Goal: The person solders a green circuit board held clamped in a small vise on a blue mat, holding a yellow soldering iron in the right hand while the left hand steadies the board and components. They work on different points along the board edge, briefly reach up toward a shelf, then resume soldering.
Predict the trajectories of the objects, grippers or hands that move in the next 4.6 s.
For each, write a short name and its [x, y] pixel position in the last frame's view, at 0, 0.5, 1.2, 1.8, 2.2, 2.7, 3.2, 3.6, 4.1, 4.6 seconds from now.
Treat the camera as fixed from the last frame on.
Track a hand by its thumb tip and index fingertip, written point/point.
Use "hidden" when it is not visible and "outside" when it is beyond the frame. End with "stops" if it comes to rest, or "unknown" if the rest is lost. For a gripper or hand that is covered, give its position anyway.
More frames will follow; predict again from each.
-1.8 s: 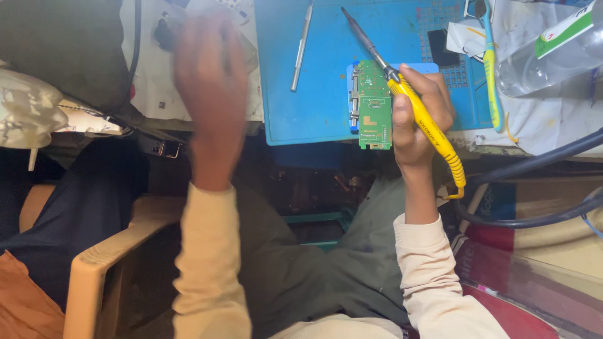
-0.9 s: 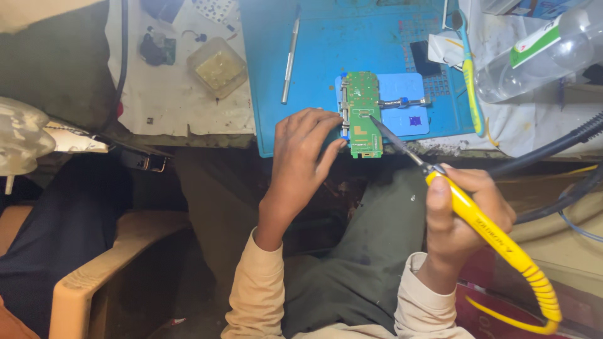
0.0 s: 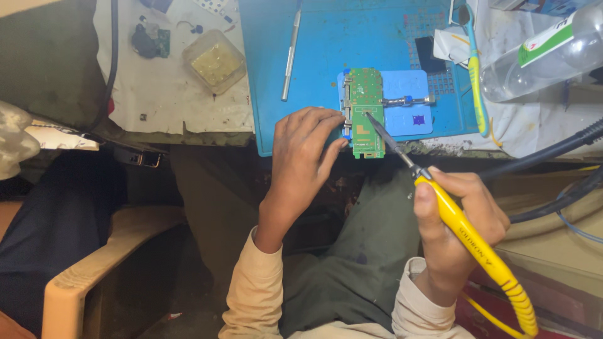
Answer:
yellow soldering iron: [441, 202] [436, 206] [438, 204] [435, 204] [426, 211] [439, 198] [449, 190] [447, 193] [455, 183] [455, 184]
left hand: [344, 142]/[341, 118] [346, 143]/[343, 119] [346, 141]/[343, 117] [348, 142]/[345, 118] [351, 143]/[347, 119] [348, 141]/[345, 117] [350, 143]/[346, 119] [353, 143]/[350, 119] [356, 142]/[353, 119] [358, 144]/[356, 120]
right hand: [422, 182]/[434, 179] [412, 185]/[429, 178] [414, 194]/[432, 177] [417, 205]/[423, 175] [413, 217]/[419, 185] [421, 201]/[432, 175] [429, 185]/[439, 175] [421, 183]/[431, 168] [435, 180]/[441, 169] [428, 178]/[439, 171]

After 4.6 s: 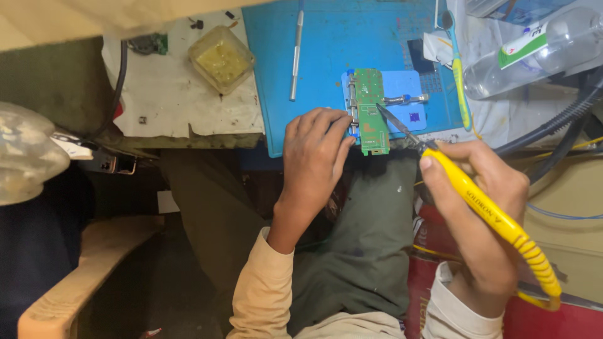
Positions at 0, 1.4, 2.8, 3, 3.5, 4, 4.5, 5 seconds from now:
yellow soldering iron: [452, 174] [446, 188] [460, 171] [467, 188] [463, 178] [544, 189] [490, 165] [449, 170]
left hand: [351, 140]/[349, 117] [353, 139]/[348, 119] [360, 142]/[356, 121] [362, 141]/[356, 121] [358, 133]/[351, 115] [308, 134]/[315, 128] [316, 146]/[321, 134] [344, 142]/[341, 116]
right hand: [428, 170]/[436, 163] [417, 183]/[422, 167] [443, 173]/[446, 164] [437, 182]/[439, 172] [449, 155]/[453, 144] outside/[576, 214] [599, 221]/[545, 200] [573, 190]/[515, 188]

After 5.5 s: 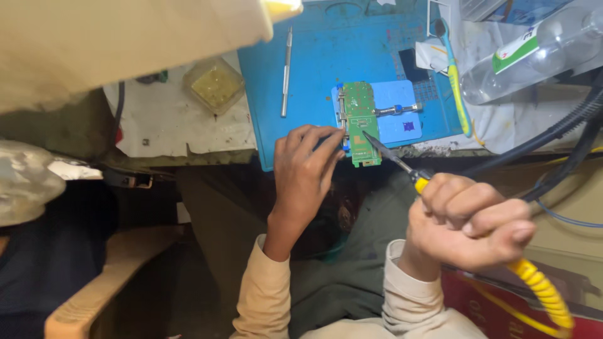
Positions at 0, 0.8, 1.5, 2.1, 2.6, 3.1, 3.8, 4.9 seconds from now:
yellow soldering iron: [433, 196] [427, 187] [436, 193] [429, 177] [433, 180] [423, 177] [432, 187] [436, 177]
right hand: [536, 228]/[481, 218] [509, 213]/[468, 215] [521, 206]/[473, 211] [516, 208]/[470, 211] [511, 205]/[469, 211] [491, 199]/[459, 206] [514, 211]/[468, 210] [507, 195]/[471, 193]

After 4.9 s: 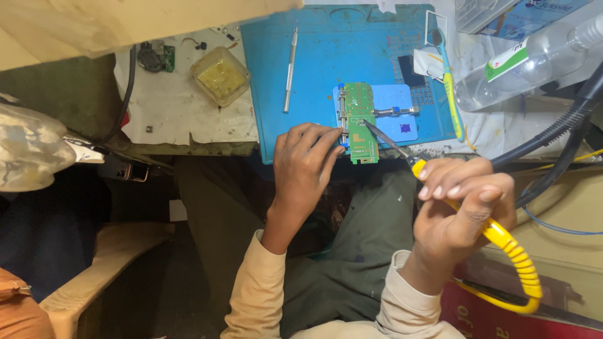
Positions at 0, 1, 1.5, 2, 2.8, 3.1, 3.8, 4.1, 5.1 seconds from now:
yellow soldering iron: [431, 177] [425, 195] [421, 202] [382, 195] [381, 198] [408, 195] [409, 194] [409, 187] [411, 198]
left hand: [341, 149]/[339, 128] [340, 149]/[340, 130] [341, 149]/[341, 130] [332, 149]/[331, 131] [322, 150]/[322, 131] [330, 148]/[329, 130] [334, 149]/[334, 130] stops
right hand: [498, 194]/[463, 194] [517, 227]/[461, 226] [510, 237]/[460, 226] [407, 257]/[386, 237] [415, 267]/[393, 251] [483, 237]/[438, 229] [489, 238]/[443, 228] [482, 248]/[441, 235] [487, 247]/[443, 234]

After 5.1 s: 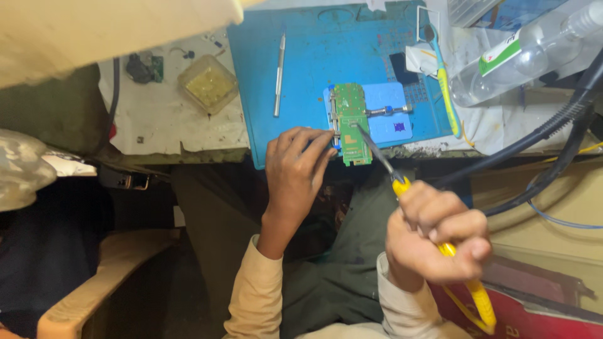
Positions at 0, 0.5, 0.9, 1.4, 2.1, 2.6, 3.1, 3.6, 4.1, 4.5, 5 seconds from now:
yellow soldering iron: [409, 198] [412, 207] [411, 194] [411, 201] [388, 212] [393, 202] [390, 199] [415, 228] [423, 241] [422, 241] [418, 231]
left hand: [334, 151]/[332, 131] [334, 151]/[331, 132] [334, 151]/[333, 133] [334, 151]/[333, 133] [325, 153]/[324, 135] [319, 153]/[319, 135] [322, 152]/[322, 134] [326, 153]/[325, 135] [328, 156]/[329, 131] stops
right hand: [488, 245]/[443, 233] [492, 258]/[444, 240] [501, 250]/[448, 237] [498, 250]/[446, 236] [456, 267]/[414, 246] [465, 278]/[421, 245] [464, 266]/[421, 243] [531, 318]/[467, 285] [514, 300]/[459, 280] [526, 306]/[466, 284] [526, 306]/[469, 283]

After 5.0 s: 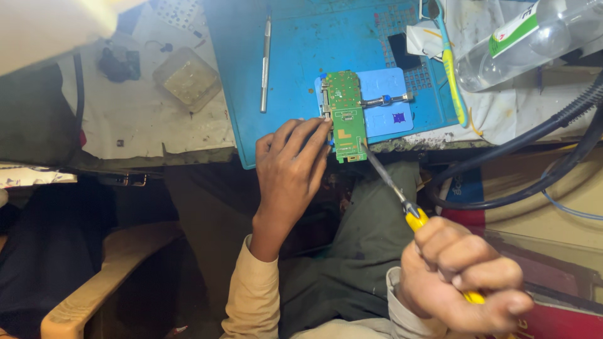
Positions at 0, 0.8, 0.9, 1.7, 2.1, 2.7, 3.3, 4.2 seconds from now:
right hand: [536, 306]/[475, 281] [554, 316]/[478, 280] [543, 318]/[472, 281] [547, 309]/[466, 274] [551, 324]/[475, 284] [529, 323]/[461, 283] [530, 323]/[460, 277] [537, 333]/[466, 284]

